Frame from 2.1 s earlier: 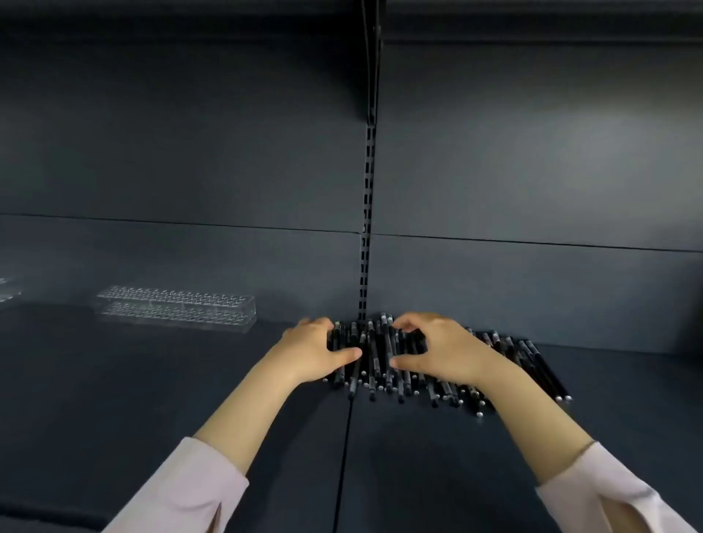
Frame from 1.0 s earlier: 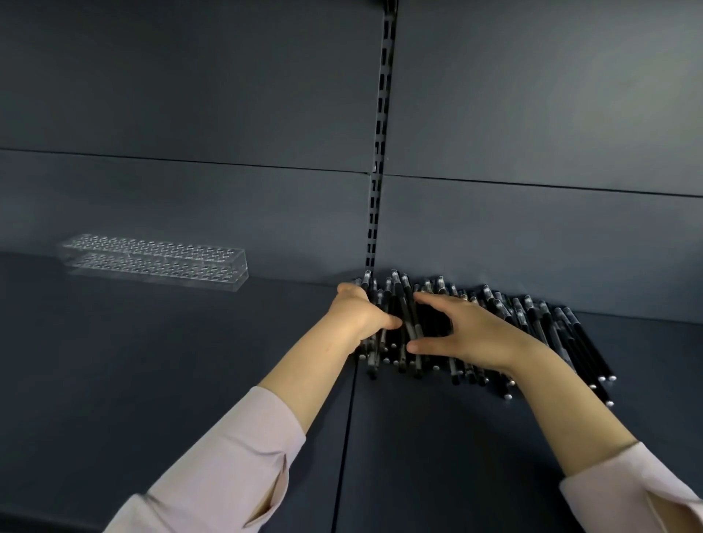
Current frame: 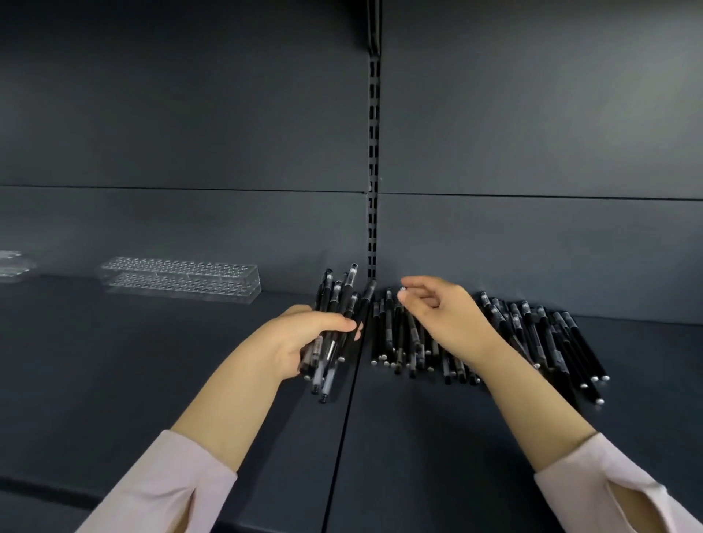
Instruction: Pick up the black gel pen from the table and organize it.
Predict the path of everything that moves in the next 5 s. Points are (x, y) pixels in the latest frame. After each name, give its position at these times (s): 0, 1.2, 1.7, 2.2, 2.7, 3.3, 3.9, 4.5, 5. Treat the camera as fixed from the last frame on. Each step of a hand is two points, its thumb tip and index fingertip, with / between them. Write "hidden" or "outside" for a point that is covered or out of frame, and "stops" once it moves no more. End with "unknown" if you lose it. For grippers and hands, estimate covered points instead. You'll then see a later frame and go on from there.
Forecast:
bunch of black gel pens: (335, 327) outside outside outside outside outside outside outside outside
clear-barrel black gel pen: hidden hidden hidden hidden outside (39, 321) (39, 325) stops
left hand: (359, 331)/(352, 325) outside outside outside outside outside outside outside outside
right hand: (398, 291)/(397, 277) outside outside outside outside (51, 334)/(48, 344) outside outside outside

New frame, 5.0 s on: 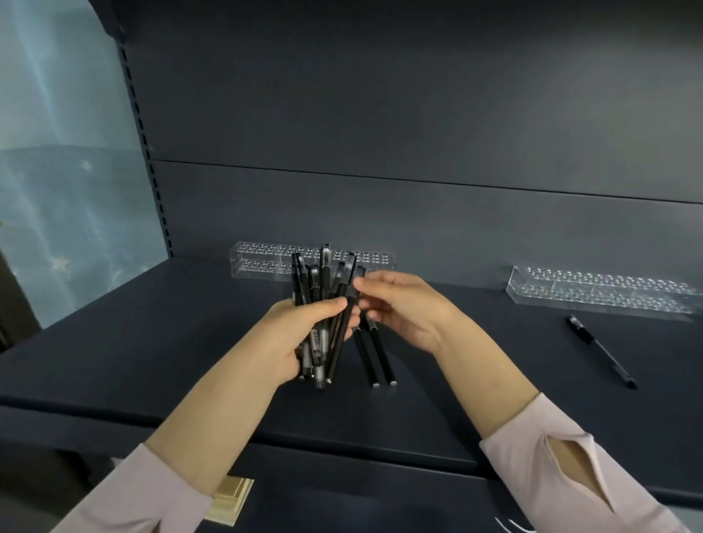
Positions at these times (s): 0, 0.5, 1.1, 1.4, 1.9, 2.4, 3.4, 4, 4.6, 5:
bunch of black gel pens: (320, 313) (301, 316) (307, 311) (307, 310) (297, 308) (306, 315) (297, 316) (394, 298) (511, 330) (461, 328)
black gel pen: (345, 324) (388, 352) (363, 350) (363, 350) (363, 350) (363, 350) (363, 350) hidden hidden hidden
pair of black gel pens: hidden hidden (335, 308) (340, 313) (390, 340) (379, 348) (379, 348) hidden hidden hidden
black gel pen: hidden hidden hidden hidden (314, 303) (331, 314) (391, 347) hidden hidden hidden
clear-barrel black gel pen: hidden hidden hidden hidden hidden hidden (327, 299) (446, 273) (618, 348) (615, 352)
black gel pen: hidden hidden hidden hidden hidden hidden hidden (413, 274) (549, 323) (496, 310)
left hand: (348, 304)/(352, 306) (330, 304)/(334, 315) (337, 301)/(337, 305) (336, 298)/(339, 304) (324, 295)/(328, 300) (336, 300)/(339, 304) (331, 304)/(332, 297) (431, 276)/(426, 269) (550, 312)/(548, 309) (493, 305)/(496, 299)
right hand: (352, 283)/(356, 283) (375, 322)/(381, 320) (335, 278)/(338, 276) (338, 277)/(342, 275) (374, 309)/(381, 303) (356, 279)/(354, 288) (370, 316)/(377, 313) (443, 312)/(447, 306) (633, 362)/(630, 358) (502, 346)/(509, 346)

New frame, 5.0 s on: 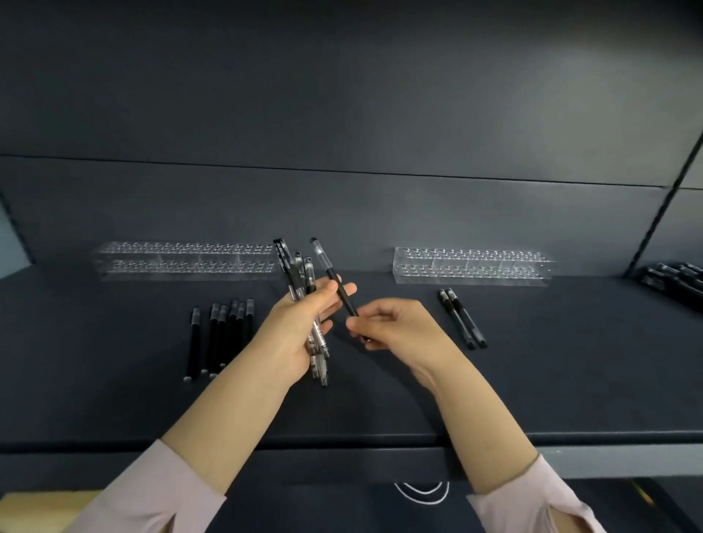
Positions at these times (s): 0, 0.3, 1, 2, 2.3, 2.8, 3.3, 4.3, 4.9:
bunch of black gel pens: (308, 309) (212, 308) (170, 299) (408, 294) (439, 295) hidden hidden hidden hidden
black gel pen: (339, 288) (294, 320) hidden hidden hidden hidden hidden hidden hidden
clear-barrel black gel pen: hidden hidden (192, 299) (479, 312) (495, 323) (495, 323) (495, 323) (495, 323) hidden
clear-barrel black gel pen: hidden hidden hidden hidden (454, 302) (500, 312) (497, 321) (490, 321) hidden
clear-barrel black gel pen: hidden hidden hidden hidden hidden (433, 282) (448, 319) hidden hidden
clear-barrel black gel pen: hidden hidden (148, 292) (384, 294) (421, 296) (414, 299) (411, 298) (452, 327) hidden
left hand: (336, 283)/(341, 278) (233, 287)/(245, 291) (184, 279)/(207, 262) (418, 281)/(432, 277) (449, 281)/(461, 275) (431, 285)/(448, 299) (427, 280)/(428, 300) (461, 312)/(448, 308) (680, 305)/(646, 295)
right hand: (345, 322)/(349, 321) (290, 331)/(296, 318) (230, 305)/(229, 322) (490, 318)/(485, 320) (473, 303)/(474, 316) (498, 315)/(499, 308) (493, 306)/(493, 313) (505, 310)/(498, 306) outside

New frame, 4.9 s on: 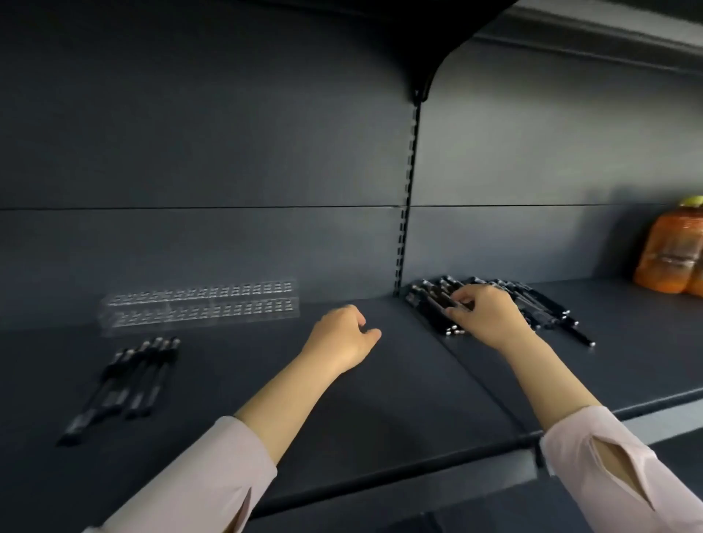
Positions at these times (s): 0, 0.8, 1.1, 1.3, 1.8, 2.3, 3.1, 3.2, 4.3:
bunch of black gel pens: hidden (445, 306) (448, 309) (444, 307) (432, 297) (304, 336) (33, 384) (32, 386) outside
clear-barrel black gel pen: hidden hidden hidden hidden hidden (329, 337) (203, 369) (196, 370) hidden
left hand: (377, 326)/(363, 318) (473, 294)/(423, 300) (471, 306)/(432, 301) (461, 305)/(433, 302) (446, 292)/(445, 295) (327, 327)/(331, 324) (65, 373)/(82, 370) (60, 378)/(82, 372) outside
right hand: (447, 311)/(451, 299) (493, 288)/(483, 285) (493, 286)/(484, 286) (494, 286)/(485, 286) (486, 276)/(478, 279) (331, 295)/(333, 298) (192, 327)/(196, 323) (187, 329)/(193, 328) outside

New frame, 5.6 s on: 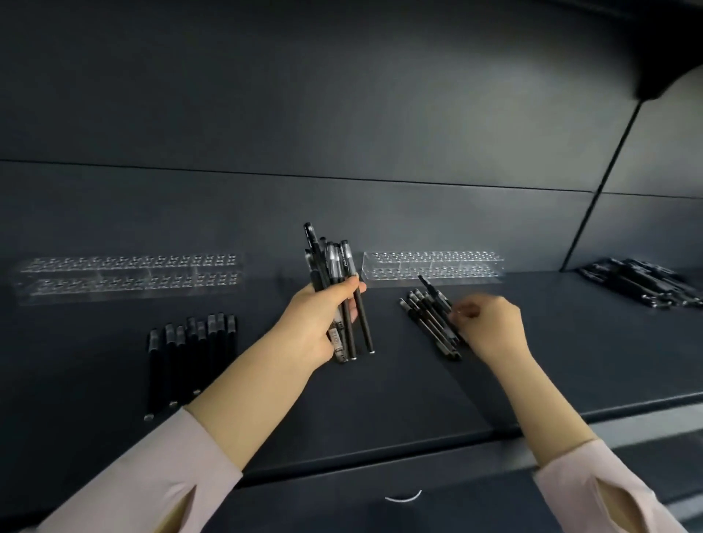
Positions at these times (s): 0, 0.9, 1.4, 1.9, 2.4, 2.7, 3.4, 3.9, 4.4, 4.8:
bunch of black gel pens: (333, 295) (244, 293) (174, 289) (184, 298) (178, 296) (184, 295) (182, 300) (195, 303) hidden hidden
clear-barrel black gel pen: (442, 301) (453, 314) (453, 314) hidden hidden hidden hidden hidden hidden hidden
black gel pen: (359, 297) (271, 295) (234, 349) (232, 356) hidden hidden hidden hidden hidden hidden
black gel pen: hidden hidden (206, 295) (228, 298) (250, 348) (242, 364) hidden hidden hidden hidden
black gel pen: hidden hidden hidden hidden (205, 306) (216, 301) (272, 343) hidden hidden hidden
black gel pen: hidden hidden hidden hidden hidden hidden (204, 303) (224, 305) (270, 336) hidden
clear-barrel black gel pen: hidden hidden hidden hidden hidden hidden hidden hidden (200, 287) (256, 274)
clear-barrel black gel pen: hidden hidden hidden hidden hidden hidden hidden hidden (178, 310) (229, 304)
left hand: (360, 279)/(360, 280) (272, 274)/(272, 280) (210, 274)/(214, 278) (209, 282)/(219, 284) (195, 272)/(206, 277) (209, 280)/(216, 282) (201, 284)/(214, 286) (222, 289)/(231, 292) (202, 284)/(213, 282) (257, 273)/(271, 265)
right hand: (455, 315)/(453, 312) (275, 316)/(277, 311) (242, 356)/(240, 345) (231, 317)/(232, 314) (245, 350)/(248, 339) (222, 326)/(219, 332) (277, 343)/(274, 328) (227, 332)/(225, 333) (270, 347)/(279, 336) (265, 313)/(266, 318)

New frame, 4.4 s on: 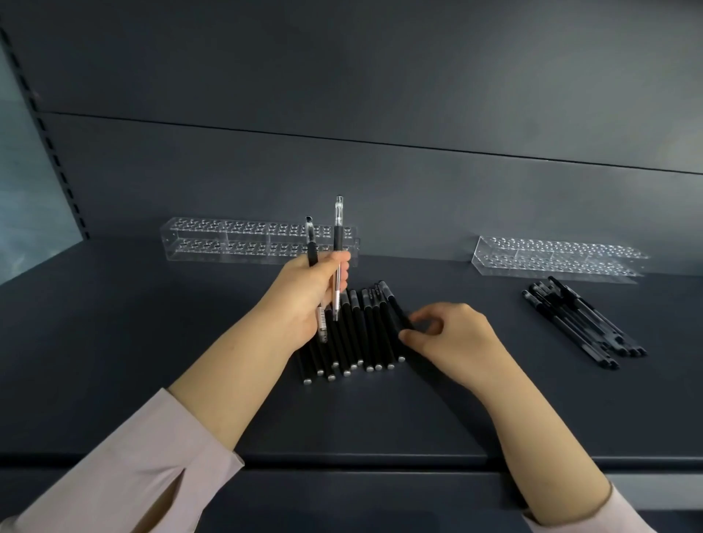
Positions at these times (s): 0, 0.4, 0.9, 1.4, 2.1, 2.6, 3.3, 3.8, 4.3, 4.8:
clear-barrel black gel pen: (337, 258) (407, 250) (613, 287) (612, 315) hidden hidden hidden hidden hidden hidden
clear-barrel black gel pen: (316, 279) (374, 279) (524, 309) (537, 319) hidden hidden hidden hidden hidden hidden
bunch of black gel pens: hidden hidden hidden hidden hidden outside outside outside outside (676, 301)
clear-barrel black gel pen: hidden hidden hidden hidden hidden hidden hidden hidden outside (691, 297)
left hand: (339, 255)/(350, 255) (404, 249)/(420, 242) (539, 274)/(520, 300) (547, 296)/(529, 307) outside outside outside outside outside outside/(688, 295)
right hand: (401, 326)/(406, 316) (417, 292)/(417, 297) (623, 309)/(624, 303) (620, 324)/(618, 321) outside outside outside outside outside outside

